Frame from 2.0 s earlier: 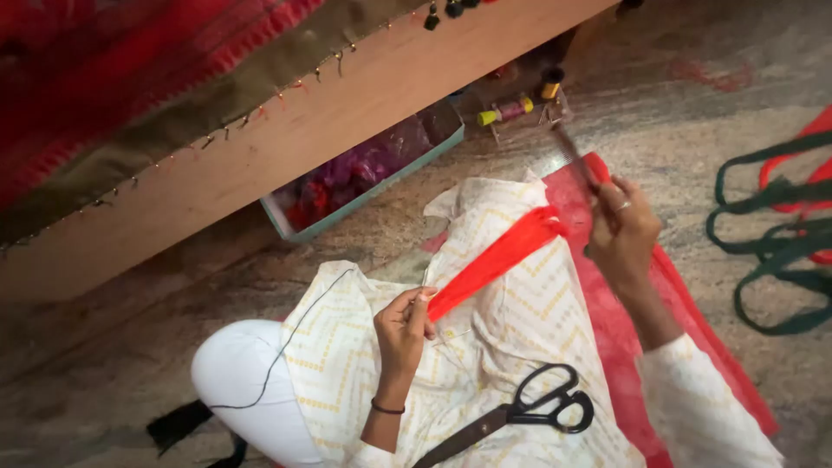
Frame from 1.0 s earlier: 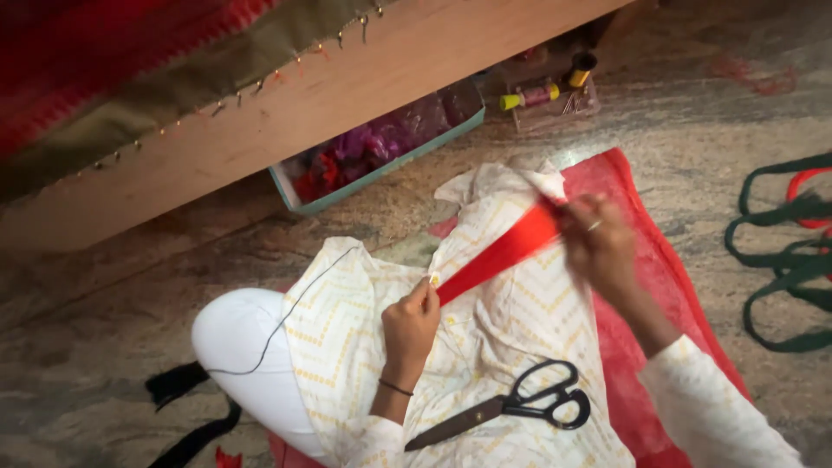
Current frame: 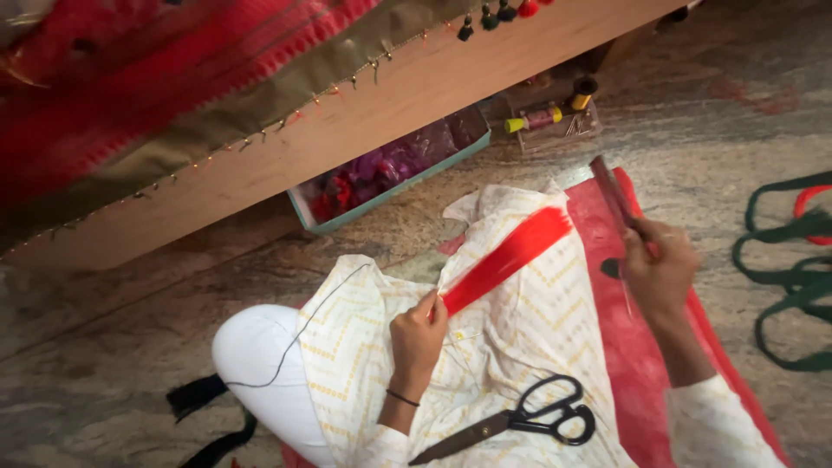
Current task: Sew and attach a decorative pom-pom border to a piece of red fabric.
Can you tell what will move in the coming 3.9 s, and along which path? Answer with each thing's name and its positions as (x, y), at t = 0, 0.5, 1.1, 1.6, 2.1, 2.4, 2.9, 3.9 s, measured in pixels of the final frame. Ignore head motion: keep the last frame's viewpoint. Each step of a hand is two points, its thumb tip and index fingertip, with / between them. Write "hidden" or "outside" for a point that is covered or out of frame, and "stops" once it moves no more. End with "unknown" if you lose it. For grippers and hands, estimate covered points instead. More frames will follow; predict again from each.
red silk thread bundle: (508, 257) (506, 260) (524, 221) (522, 182) (508, 159) (500, 145) (486, 121) hidden
brown comb: (619, 203) (441, 357) stops
left hand: (440, 298)/(438, 292) (496, 225)/(500, 220) (442, 80)/(441, 76) (453, 96)/(456, 94) (452, 100)/(453, 97) (454, 94)/(456, 95) (454, 95)/(450, 97) (463, 93)/(455, 93)
right hand: (607, 263)/(600, 248) (511, 230)/(510, 219) (573, 151)/(565, 154) (524, 103)/(517, 95) (478, 74)/(465, 62) (483, 74)/(472, 69) (482, 75)/(473, 69) (472, 90)/(472, 70)

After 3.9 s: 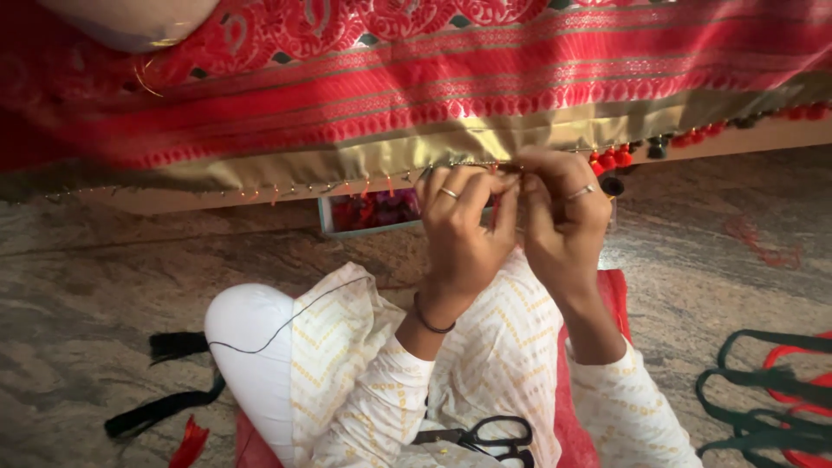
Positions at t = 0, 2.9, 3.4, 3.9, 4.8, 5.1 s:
red silk thread bundle: hidden (526, 290) (495, 232) (495, 216) (480, 218) (492, 208)
brown comb: (416, 402) (416, 402) (416, 402) (416, 402) (423, 373) (545, 233)
left hand: (514, 187)/(507, 187) (510, 184)/(491, 190) (489, 179)/(475, 189) (474, 179)/(483, 173) (481, 162)/(500, 164) (491, 162)/(509, 164)

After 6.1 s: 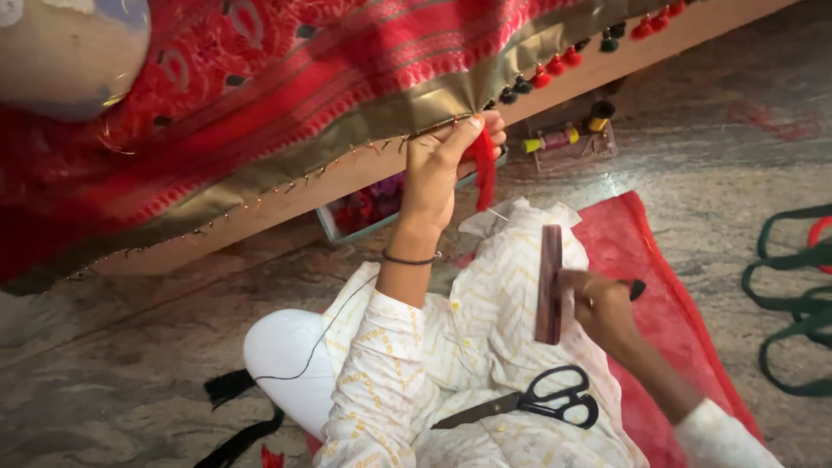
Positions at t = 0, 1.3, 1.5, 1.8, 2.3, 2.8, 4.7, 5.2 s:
red silk thread bundle: (485, 166) (488, 173) (483, 172) (475, 176) (485, 174) (482, 188) (467, 188) (472, 181)
brown comb: (550, 283) (583, 171) (573, 199) (524, 313) (482, 337) stops
left hand: (473, 121)/(492, 117) (466, 132)/(482, 127) (466, 131)/(484, 131) (471, 148)/(485, 142) (472, 160)/(472, 138) (482, 145)/(493, 142) (462, 144)/(474, 147) (463, 141)/(473, 142)
right hand: (568, 308)/(554, 295) (544, 146)/(528, 145) (541, 189)/(527, 183) (532, 269)/(535, 257) (486, 147)/(475, 156) (496, 145)/(488, 128) unknown

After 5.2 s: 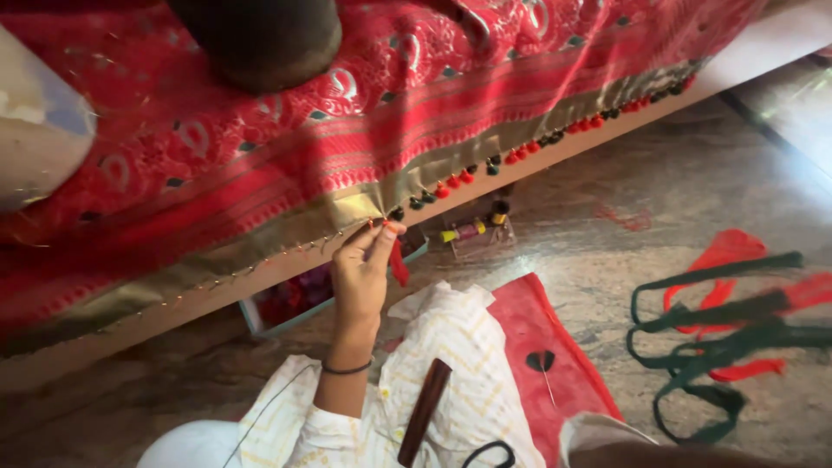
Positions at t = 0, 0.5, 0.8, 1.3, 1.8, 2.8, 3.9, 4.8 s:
red silk thread bundle: (398, 260) (402, 263) (394, 253) (394, 261) (386, 260) (362, 241) (357, 238) (354, 262)
thin gold thread: hidden (548, 374) (604, 378) (459, 273) (392, 225) (351, 229) (352, 230) (341, 229)
left hand: (388, 228)/(396, 229) (387, 227)/(397, 227) (384, 223)/(394, 222) (377, 224)/(386, 224) (377, 229)/(390, 227) (361, 241)/(360, 235) stops

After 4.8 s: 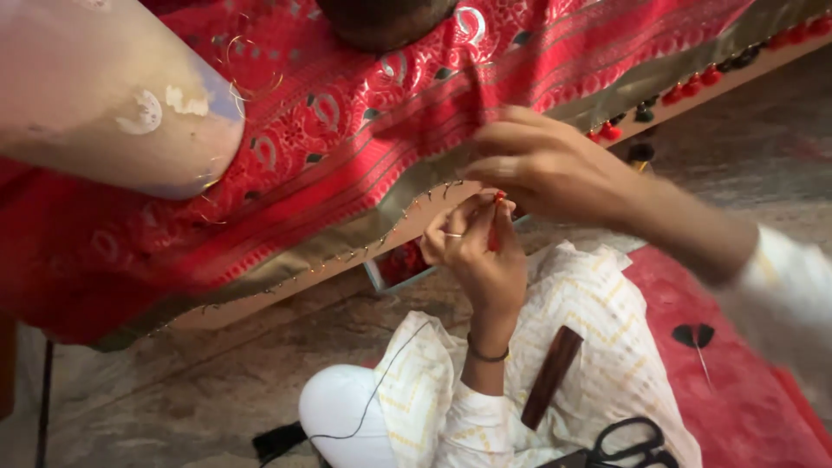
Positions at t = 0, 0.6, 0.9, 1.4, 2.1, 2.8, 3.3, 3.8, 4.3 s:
red silk thread bundle: (495, 224) (504, 226) (520, 215) (529, 232) (517, 226) (522, 229) (515, 224) (537, 214) (541, 196)
thin gold thread: (481, 187) (513, 180) (523, 187) (524, 186) (508, 178) (514, 165) (515, 183) (538, 174) (532, 161)
left hand: (500, 203)/(497, 195) (516, 210)/(507, 201) (513, 196)/(515, 205) (515, 195)/(517, 193) (503, 200)/(504, 178) (509, 191)/(503, 186) (507, 184)/(506, 183) (532, 184)/(532, 177) (526, 170)/(517, 167)
right hand: (497, 197)/(484, 188) (539, 227)/(516, 208) (537, 203)/(528, 190) (536, 187)/(526, 184) (533, 182)/(526, 181) (526, 185)/(519, 175) (538, 186)/(541, 185) (551, 173)/(551, 165) (546, 165)/(537, 155)

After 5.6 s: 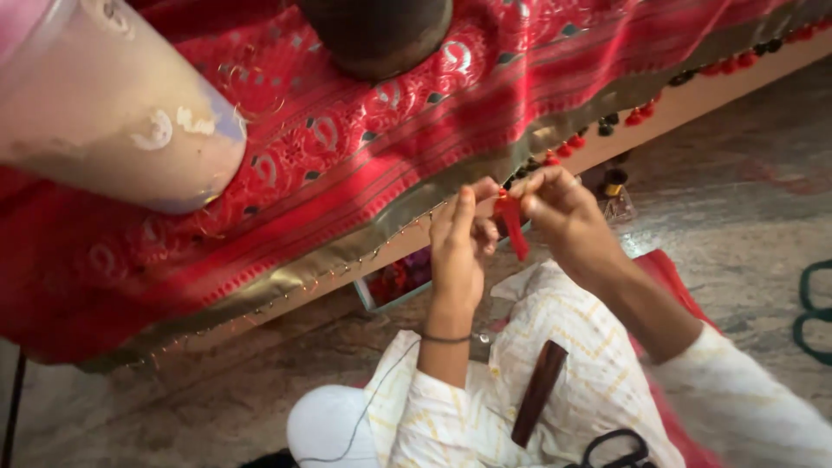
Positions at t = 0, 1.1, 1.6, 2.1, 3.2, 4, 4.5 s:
red silk thread bundle: (512, 225) (512, 225) (502, 255) (494, 237) (501, 242) (505, 248) (501, 260)
black-handled scissors: (602, 456) (634, 335) (611, 315) (596, 293) (643, 241) (621, 219) (621, 221)
thin gold thread: (506, 198) hidden (482, 215) (474, 218) hidden hidden hidden
left hand: (475, 191)/(496, 197) (507, 192)/(476, 193) (471, 215)/(478, 219) (463, 211)/(473, 212) (494, 211)/(509, 211) (495, 221)/(510, 221) (494, 221)/(510, 219)
right hand: (530, 208)/(530, 203) (644, 393)/(668, 384) (631, 357)/(645, 366) (619, 325)/(634, 336) (688, 304)/(715, 273) (673, 269)/(691, 224) (678, 271)/(713, 242)

